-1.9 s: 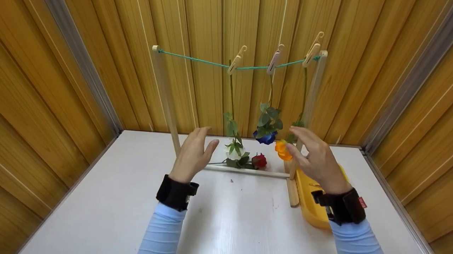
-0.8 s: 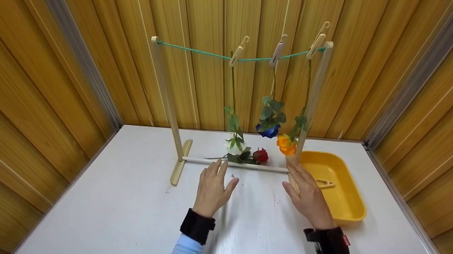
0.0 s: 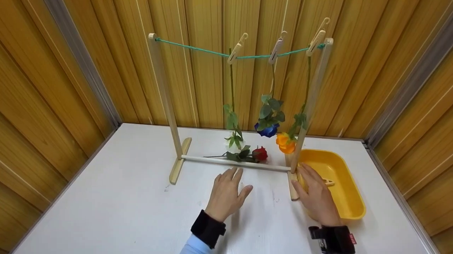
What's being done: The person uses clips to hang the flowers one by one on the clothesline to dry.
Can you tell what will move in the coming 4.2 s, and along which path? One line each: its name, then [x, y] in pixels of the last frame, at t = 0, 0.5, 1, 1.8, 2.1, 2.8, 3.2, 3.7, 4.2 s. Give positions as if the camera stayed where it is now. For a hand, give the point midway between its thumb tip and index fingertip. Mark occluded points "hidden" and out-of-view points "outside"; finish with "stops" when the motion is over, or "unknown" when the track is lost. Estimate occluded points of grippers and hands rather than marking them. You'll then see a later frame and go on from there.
beige plastic clothespin: [328, 182] [328, 182] [328, 182] [328, 182] [321, 178] [306, 170] [288, 167] [270, 175] [261, 172]
left hand: [250, 179] [266, 184] [283, 187] [296, 191] [294, 191] [285, 187] [276, 181] [266, 177] [268, 183]
right hand: [299, 175] [307, 175] [314, 174] [321, 185] [320, 183] [313, 176] [296, 170] [278, 175] [270, 178]

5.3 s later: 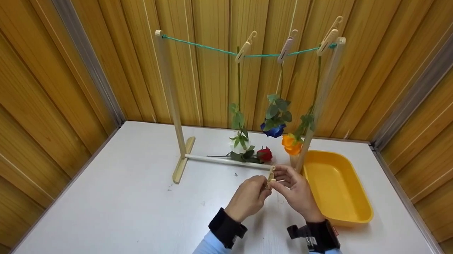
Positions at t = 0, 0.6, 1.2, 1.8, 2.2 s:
left hand: [272, 193] [263, 187] [232, 168] [226, 154] [227, 152]

